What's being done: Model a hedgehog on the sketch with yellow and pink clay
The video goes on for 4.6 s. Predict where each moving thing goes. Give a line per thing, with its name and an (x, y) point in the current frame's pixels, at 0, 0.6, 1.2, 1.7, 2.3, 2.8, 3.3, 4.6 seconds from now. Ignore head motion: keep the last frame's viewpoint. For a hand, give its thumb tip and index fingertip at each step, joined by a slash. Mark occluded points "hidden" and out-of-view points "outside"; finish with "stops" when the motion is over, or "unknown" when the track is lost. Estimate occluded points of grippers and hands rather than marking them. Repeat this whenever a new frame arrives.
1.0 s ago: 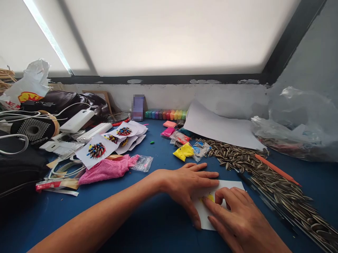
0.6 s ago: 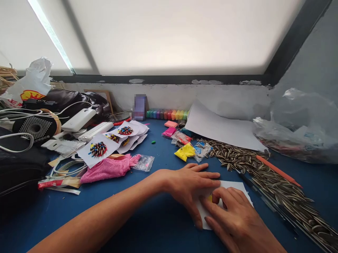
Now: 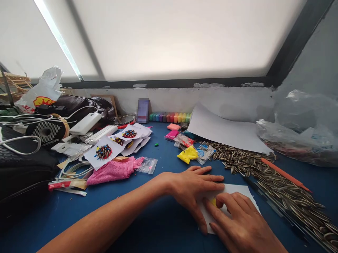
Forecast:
white paper with hedgehog sketch: (228, 209) (228, 209) (228, 209) (228, 209) (228, 209) (228, 209) (228, 209) (219, 204)
right hand: (216, 217)/(204, 202) (217, 218)/(205, 206) (217, 212)/(206, 202) (215, 214)/(205, 208) (216, 215)/(207, 210) (221, 211)/(211, 204) (217, 216)/(208, 212) (225, 208)/(214, 202)

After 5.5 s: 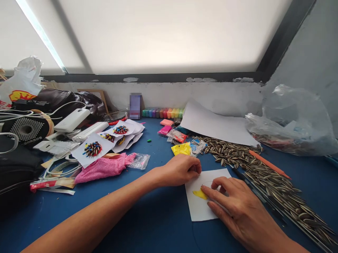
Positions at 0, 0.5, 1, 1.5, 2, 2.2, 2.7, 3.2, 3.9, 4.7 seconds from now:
left hand: (195, 175)/(198, 175) (197, 212)/(210, 177) (196, 212)/(209, 178) (195, 211)/(210, 178) (201, 199)/(209, 179) (196, 171)/(202, 171) (198, 173)/(196, 174) stops
right hand: (211, 198)/(202, 193) (213, 196)/(202, 185) (211, 197)/(200, 187) (212, 196)/(199, 187) (219, 192)/(207, 183) (220, 194)/(206, 186) (218, 196)/(202, 187) (221, 196)/(202, 190) (224, 194)/(204, 190) (215, 191)/(203, 184)

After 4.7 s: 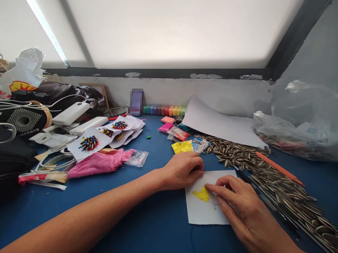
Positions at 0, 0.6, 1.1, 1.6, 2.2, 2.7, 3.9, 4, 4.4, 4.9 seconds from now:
left hand: (200, 172)/(199, 174) (200, 172)/(199, 174) (200, 172)/(199, 173) (200, 172)/(199, 174) (200, 172)/(199, 173) (201, 172)/(199, 174) (202, 171)/(199, 173) (202, 171)/(199, 174) (203, 171)/(204, 173) (203, 201)/(207, 176)
right hand: (218, 195)/(205, 186) (217, 194)/(203, 186) (215, 200)/(200, 187) (219, 200)/(203, 187) (222, 201)/(203, 189) (216, 208)/(202, 191) (220, 209)/(208, 200) (217, 212)/(204, 200) stops

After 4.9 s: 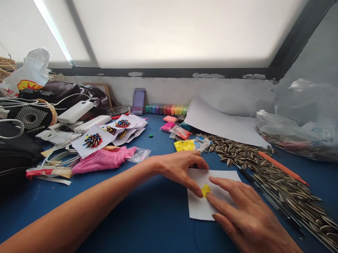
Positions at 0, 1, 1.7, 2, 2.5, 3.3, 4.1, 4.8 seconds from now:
white paper with hedgehog sketch: (215, 195) (215, 195) (215, 195) (214, 195) (214, 188) (218, 192) stops
left hand: (205, 198)/(210, 174) (198, 204)/(214, 178) (200, 204)/(214, 178) (204, 181)/(209, 171) (194, 170)/(197, 170) (209, 218)/(223, 176) unknown
right hand: (219, 208)/(207, 197) (219, 206)/(207, 189) (223, 208)/(211, 199) (228, 202)/(220, 193) (234, 196)/(236, 203) (231, 193)/(237, 204) (224, 200)/(212, 187) (219, 200)/(208, 186)

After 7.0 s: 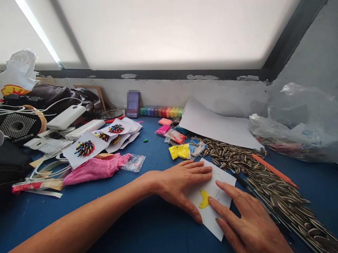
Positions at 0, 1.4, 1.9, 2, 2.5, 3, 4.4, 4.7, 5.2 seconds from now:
white paper with hedgehog sketch: (212, 197) (212, 197) (212, 197) (212, 197) (212, 197) (212, 197) (199, 215) stops
flattened piece of yellow clay: (204, 200) (204, 200) (203, 202) (203, 202) (204, 199) (205, 199) (191, 214) stops
right hand: (220, 220)/(210, 200) (209, 211)/(203, 189) (207, 216)/(201, 193) (210, 215)/(204, 190) (218, 215)/(209, 195) (220, 216)/(210, 200) (234, 215)/(239, 230) (239, 202)/(238, 206) (247, 195)/(240, 192)

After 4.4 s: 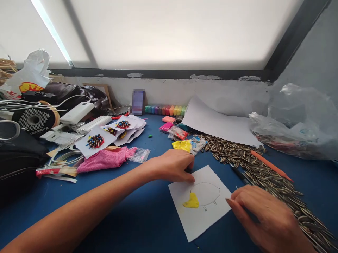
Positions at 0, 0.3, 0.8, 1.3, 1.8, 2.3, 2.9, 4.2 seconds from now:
white paper with hedgehog sketch: (200, 201) (201, 201) (202, 201) (201, 199) (201, 200) (204, 195) (206, 194) (202, 191)
flattened piece of yellow clay: (192, 202) (191, 202) (191, 201) (189, 200) (188, 198) (192, 191) stops
left hand: (194, 180)/(189, 173) (191, 181)/(190, 180) (193, 183)/(192, 179) (194, 181)/(192, 176) (193, 180)/(200, 176) (197, 172)/(206, 171) (196, 217)/(205, 177) (182, 166)/(183, 150)
right hand: (230, 198)/(235, 212) (235, 189)/(235, 194) (243, 183)/(237, 182) (241, 185)/(234, 186) (236, 187)/(230, 186) (233, 187)/(228, 180) (236, 193)/(225, 190) unknown

